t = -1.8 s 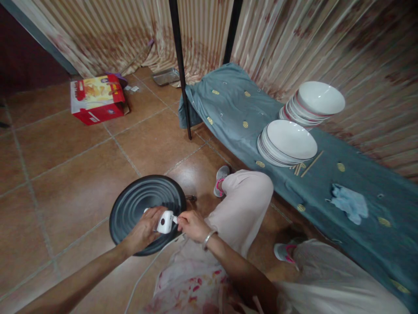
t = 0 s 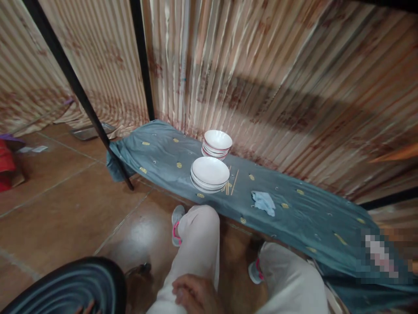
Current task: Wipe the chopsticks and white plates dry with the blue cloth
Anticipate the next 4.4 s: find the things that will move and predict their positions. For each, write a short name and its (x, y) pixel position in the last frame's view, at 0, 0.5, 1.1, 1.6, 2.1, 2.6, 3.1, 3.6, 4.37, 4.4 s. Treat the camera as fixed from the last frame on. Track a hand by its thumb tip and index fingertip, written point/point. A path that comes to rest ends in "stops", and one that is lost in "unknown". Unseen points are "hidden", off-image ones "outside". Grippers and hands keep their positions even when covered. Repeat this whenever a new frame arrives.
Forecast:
light blue cloth: (263, 202) (263, 202) (263, 202) (261, 197) (254, 196) (254, 196) (254, 196) (253, 197) (265, 188) (265, 188)
pair of wooden chopsticks: (234, 182) (234, 182) (234, 182) (234, 182) (238, 174) (237, 176) (239, 180) (245, 188) (266, 187) (266, 187)

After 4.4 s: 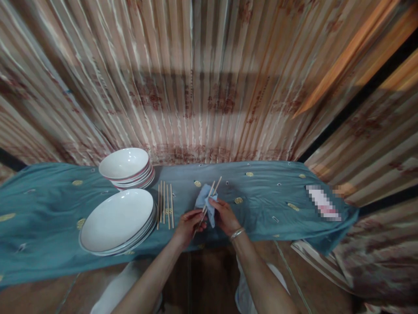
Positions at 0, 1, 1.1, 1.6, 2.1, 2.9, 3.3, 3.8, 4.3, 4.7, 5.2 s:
light blue cloth: (207, 202) (213, 203) (211, 203) (205, 210) (222, 195) (215, 200) (214, 200) (213, 202) (208, 204) (220, 197) (206, 207)
pair of wooden chopsticks: (206, 202) (204, 195) (204, 194) (209, 199) (215, 207) (216, 198) (217, 197) (216, 198) (212, 198) (217, 204) (213, 199)
left hand: (206, 214)/(204, 212) (203, 208)/(203, 208) (203, 208)/(202, 208) (206, 213)/(207, 217) (212, 216)/(212, 220) (209, 213)/(211, 217) (209, 214)/(208, 213) (211, 217)/(208, 214) (209, 214)/(207, 217) (213, 218)/(211, 220) (207, 215)/(204, 215)
right hand: (209, 200)/(206, 204) (220, 194)/(214, 198) (220, 194)/(215, 204) (205, 206)/(201, 210) (224, 191)/(222, 191) (217, 196)/(215, 199) (216, 197)/(214, 199) (215, 198)/(213, 200) (210, 204)/(208, 208) (223, 194)/(221, 194) (206, 208)/(205, 210)

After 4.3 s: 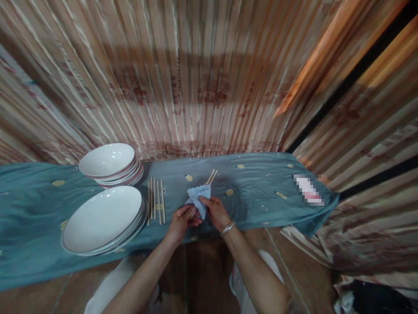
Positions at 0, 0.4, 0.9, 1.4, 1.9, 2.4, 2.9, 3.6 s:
light blue cloth: (199, 198) (211, 190) (197, 200) (218, 187) (201, 198) (206, 196) (213, 190) (200, 198)
pair of wooden chopsticks: (202, 192) (208, 197) (203, 193) (207, 201) (204, 195) (206, 197) (204, 201) (203, 195)
right hand: (200, 197)/(198, 202) (212, 187)/(211, 187) (196, 201)/(195, 203) (219, 184)/(219, 183) (202, 196)/(200, 200) (208, 192)/(207, 193) (214, 187)/(213, 186) (200, 196)/(198, 198)

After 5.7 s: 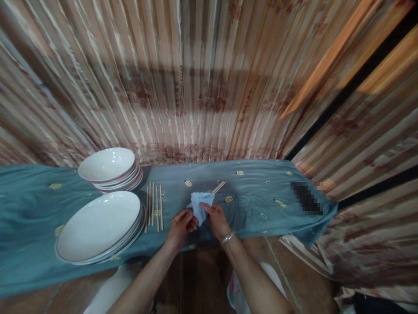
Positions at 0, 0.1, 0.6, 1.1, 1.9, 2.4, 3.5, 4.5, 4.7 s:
light blue cloth: (201, 206) (199, 207) (215, 196) (214, 197) (207, 207) (204, 207) (201, 208) (218, 196) (205, 204)
left hand: (196, 211)/(194, 215) (196, 211)/(194, 215) (199, 212)/(197, 218) (198, 212)/(196, 219) (201, 215)/(200, 217) (200, 215)/(197, 218) (196, 215)/(195, 223) stops
right hand: (201, 203)/(197, 209) (200, 204)/(196, 211) (216, 192)/(216, 192) (215, 195)/(214, 194) (208, 202)/(205, 204) (204, 204)/(202, 207) (202, 204)/(200, 208) (219, 193)/(219, 193) (206, 201)/(204, 203)

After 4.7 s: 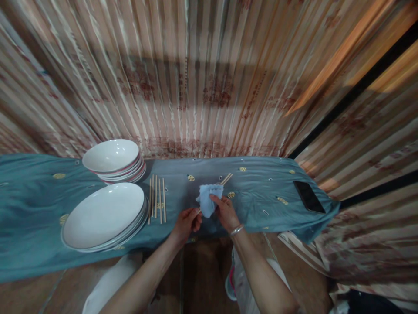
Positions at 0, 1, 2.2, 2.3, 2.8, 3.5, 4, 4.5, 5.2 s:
light blue cloth: (209, 198) (186, 237) (187, 247) (187, 248) (192, 239) (189, 248) (195, 237) (193, 245) (195, 246)
pair of wooden chopsticks: (212, 195) (190, 215) (189, 216) (188, 216) (194, 218) (187, 214) (196, 221) (187, 211) (191, 208)
left hand: (202, 208)/(200, 217) (192, 202)/(192, 203) (191, 203)/(191, 205) (190, 202)/(189, 203) (196, 205)/(196, 207) (190, 201)/(186, 203) (198, 208)/(197, 209) (188, 200)/(187, 201) (194, 206)/(194, 206)
right hand: (210, 195)/(208, 197) (192, 230)/(191, 231) (191, 240)/(190, 243) (191, 243)/(191, 246) (193, 230)/(192, 233) (191, 240)/(190, 243) (196, 226)/(194, 230) (194, 239)/(194, 242) (196, 241)/(195, 244)

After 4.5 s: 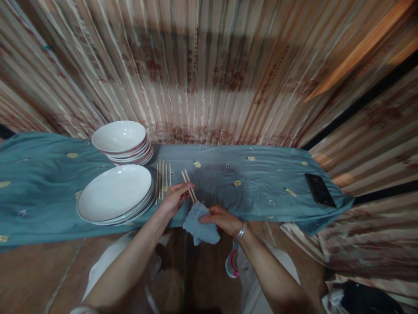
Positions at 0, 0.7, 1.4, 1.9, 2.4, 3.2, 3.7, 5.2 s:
light blue cloth: (200, 225) (202, 226) (207, 199) (212, 193) (212, 193) (212, 193) (212, 193) (203, 204)
pair of wooden chopsticks: (192, 194) (196, 191) (183, 183) (195, 187) (198, 184) (207, 179) (244, 173) (254, 173)
left hand: (194, 184)/(193, 185) (200, 190)/(199, 190) (187, 179)/(186, 180) (199, 184)/(197, 184) (201, 183)/(200, 184) (208, 185)/(206, 180) (210, 192)/(210, 185) (177, 200)/(182, 190)
right hand: (199, 221)/(198, 223) (200, 222)/(199, 225) (208, 196)/(211, 194) (200, 197)/(196, 202) (203, 198)/(200, 197) (211, 194)/(208, 194) (243, 180)/(242, 183) (214, 190)/(214, 188)

